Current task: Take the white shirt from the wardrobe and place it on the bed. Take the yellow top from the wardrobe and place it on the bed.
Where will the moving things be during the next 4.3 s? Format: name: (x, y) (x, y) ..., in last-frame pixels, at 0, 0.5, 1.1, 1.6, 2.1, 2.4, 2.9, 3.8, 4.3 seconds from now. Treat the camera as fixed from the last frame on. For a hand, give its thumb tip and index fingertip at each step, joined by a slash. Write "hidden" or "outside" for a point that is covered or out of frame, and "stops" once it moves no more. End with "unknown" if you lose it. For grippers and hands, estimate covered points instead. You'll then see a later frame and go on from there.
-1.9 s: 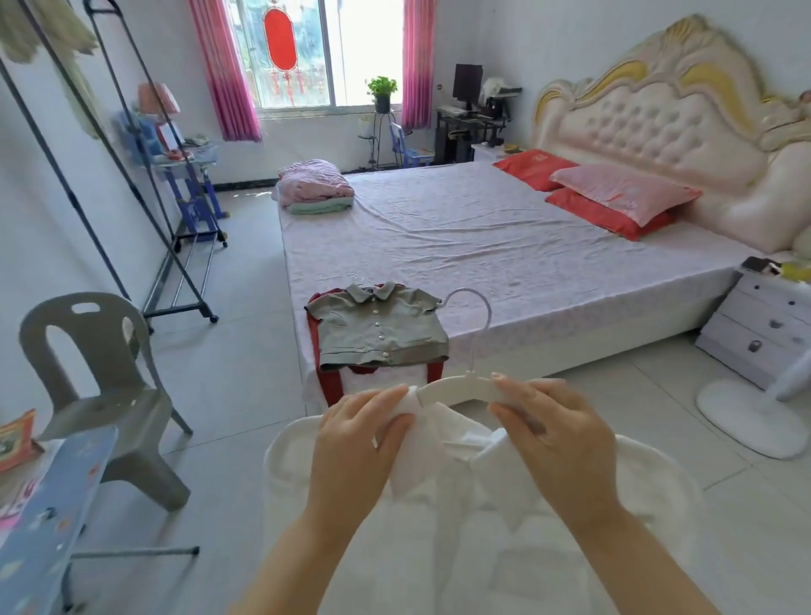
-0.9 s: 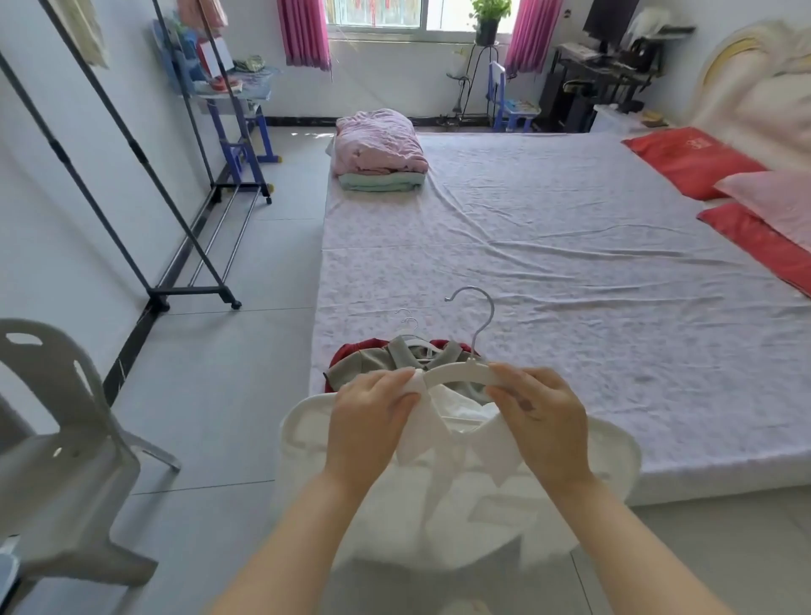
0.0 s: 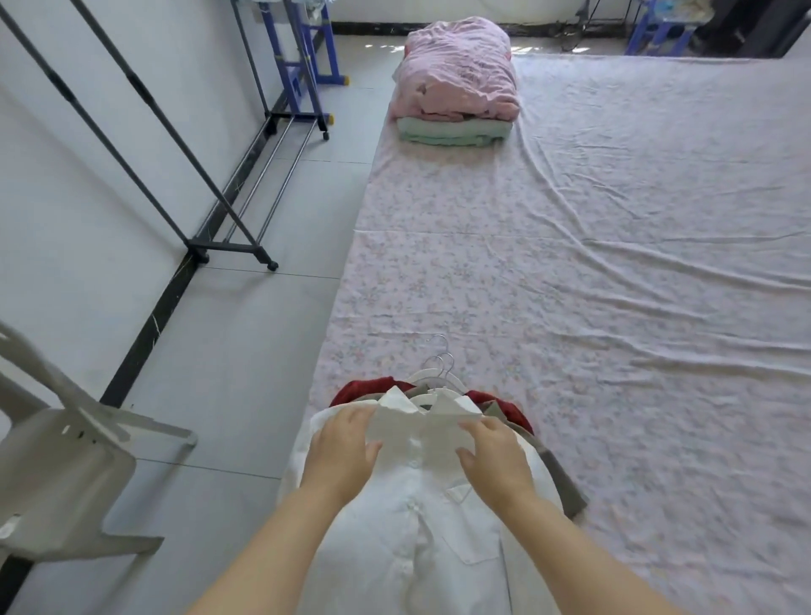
plain white collared shirt on hanger: (424, 526) (433, 433) stops
left hand: (381, 431)/(380, 392) (452, 454)/(462, 414) outside unknown
right hand: (458, 444)/(457, 416) (552, 525)/(558, 489) unknown

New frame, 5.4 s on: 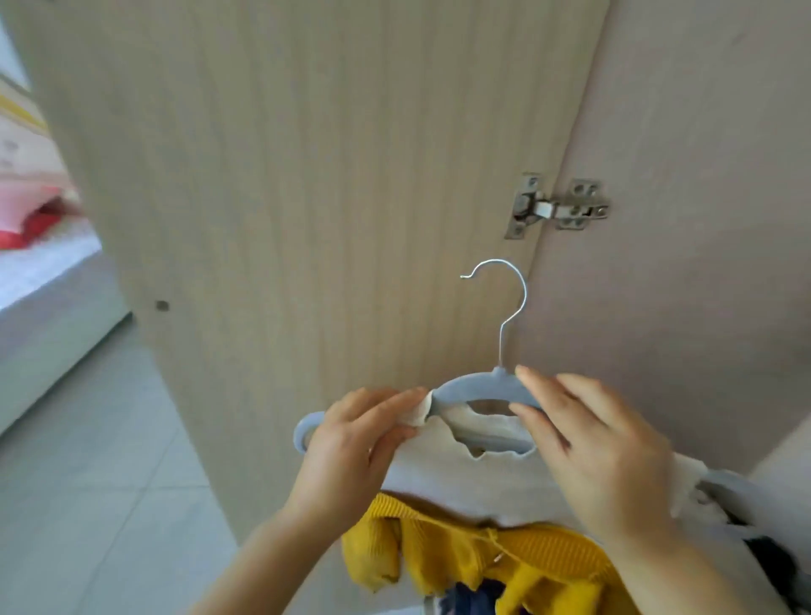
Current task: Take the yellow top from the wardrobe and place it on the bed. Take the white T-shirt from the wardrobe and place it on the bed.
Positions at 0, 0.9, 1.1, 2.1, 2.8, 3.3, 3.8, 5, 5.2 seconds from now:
yellow and white top on hanger: (482, 539) outside outside outside outside outside outside hidden hidden
left hand: (408, 420)/(423, 386) outside outside outside outside outside outside outside outside
right hand: (525, 393)/(530, 365) outside outside outside outside outside outside outside outside

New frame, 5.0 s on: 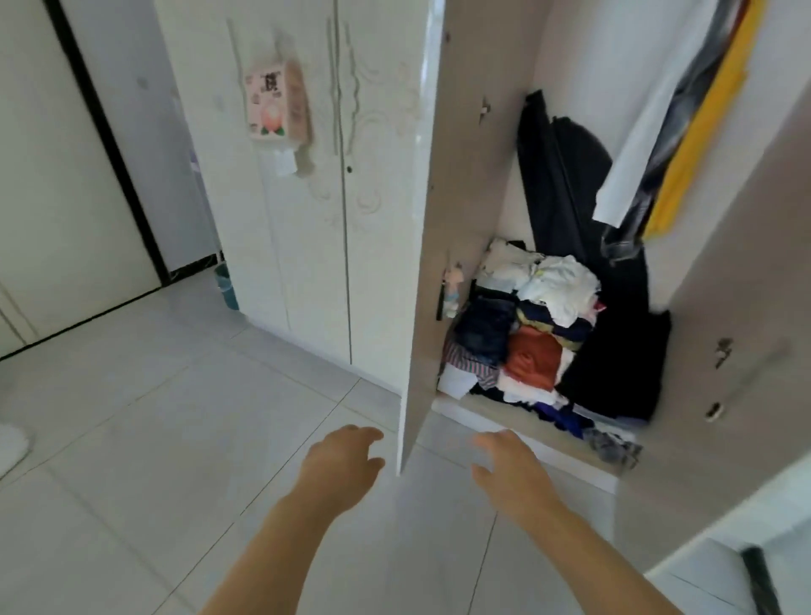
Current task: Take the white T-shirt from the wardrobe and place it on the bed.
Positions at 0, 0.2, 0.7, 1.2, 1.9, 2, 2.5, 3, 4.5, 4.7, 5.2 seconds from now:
white shirt with black lettering on hanger: (653, 114) (653, 114) (653, 114) (653, 114) (653, 114) (653, 114) (696, 67) (679, 42) (461, 344) (439, 396) (333, 571)
left hand: (383, 445)/(384, 417) (459, 378)/(461, 361) (542, 221)/(546, 205) (599, 102)/(605, 82) (634, 26)/(640, 3) (636, 27)/(643, 5) (652, 17)/outside outside (477, 292)/(465, 285) (454, 355)/(436, 353) outside
right hand: (472, 456)/(468, 427) (530, 400)/(530, 377) (583, 242)/(588, 229) (631, 109)/(636, 93) outside outside outside outside (471, 255)/(461, 247) (435, 306)/(421, 301) (263, 540)/(236, 534)

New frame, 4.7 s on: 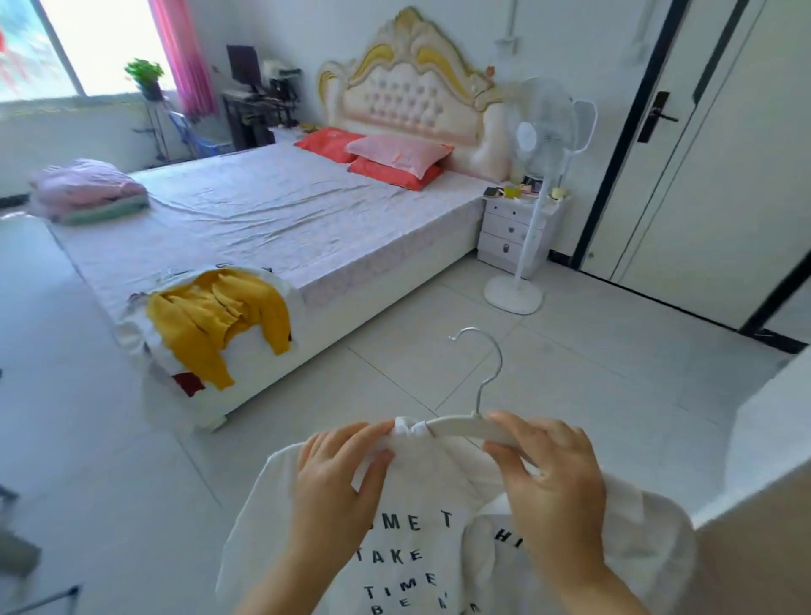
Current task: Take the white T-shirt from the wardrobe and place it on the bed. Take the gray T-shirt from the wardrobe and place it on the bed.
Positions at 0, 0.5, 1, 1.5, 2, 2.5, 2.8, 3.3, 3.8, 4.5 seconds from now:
white shirt with black lettering on hanger: (450, 545) (323, 422) (256, 332) (219, 291) (209, 294) (216, 314) stops
left hand: (385, 450)/(391, 423) (223, 329)/(226, 315) (171, 244)/(172, 235) (142, 213)/(144, 211) (133, 217)/(129, 211) (156, 235)/(148, 235) (171, 222)/(172, 222) (233, 223)/(243, 223) (313, 280)/(333, 281) outside
right hand: (489, 441)/(489, 413) (296, 318)/(290, 293) (223, 236)/(214, 217) (182, 207)/(175, 195) (164, 206)/(158, 201) (201, 239)/(202, 240) (220, 230)/(223, 231) (266, 239)/(282, 239) (307, 338)/(330, 345) outside

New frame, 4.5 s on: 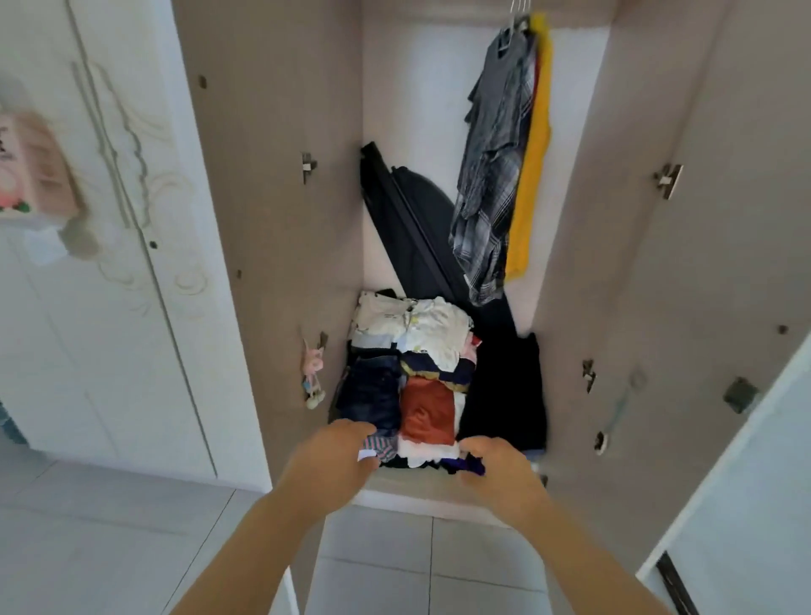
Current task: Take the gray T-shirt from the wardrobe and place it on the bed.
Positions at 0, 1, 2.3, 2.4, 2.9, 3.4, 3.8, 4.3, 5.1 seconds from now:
gray knit T-shirt on hanger: (488, 127) (488, 127) (497, 120) (495, 107) (432, 182) (385, 301) (378, 366) (327, 565) hidden
left hand: (377, 446)/(376, 412) (456, 105)/(455, 87) (468, 49)/(467, 28) (469, 35)/(466, 13) (414, 126)/(412, 116) (366, 269)/(359, 262) (352, 350)/(338, 346) outside unknown
right hand: (458, 470)/(457, 440) (486, 108)/(489, 84) (521, 20)/(524, 4) (518, 6)/outside (433, 118)/(431, 104) (377, 251)/(369, 246) (346, 320)/(330, 313) (236, 556)/(204, 551) unknown

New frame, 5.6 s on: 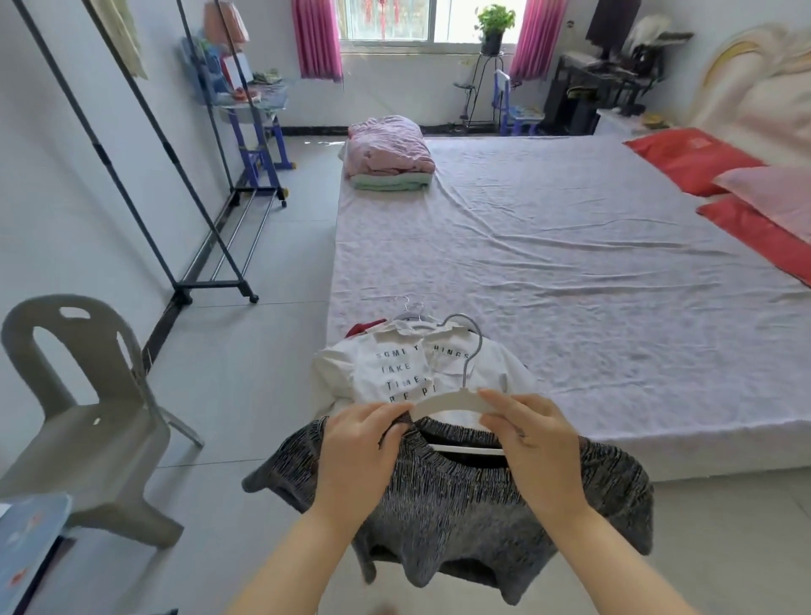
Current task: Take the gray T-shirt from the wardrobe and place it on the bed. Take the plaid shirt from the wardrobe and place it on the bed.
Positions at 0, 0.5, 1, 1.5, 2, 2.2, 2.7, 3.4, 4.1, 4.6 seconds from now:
gray knit T-shirt on hanger: (450, 507) (428, 349) (428, 344) (442, 348) (442, 348) (442, 348) hidden hidden hidden hidden
left hand: (404, 421)/(408, 406) (397, 296)/(401, 285) (398, 299)/(391, 287) (425, 296)/(423, 287) (504, 364)/(518, 361) (577, 464)/(603, 459) unknown
right hand: (482, 422)/(479, 386) (447, 288)/(441, 265) (441, 300)/(435, 292) (478, 322)/(480, 314) (550, 452)/(574, 450) outside unknown

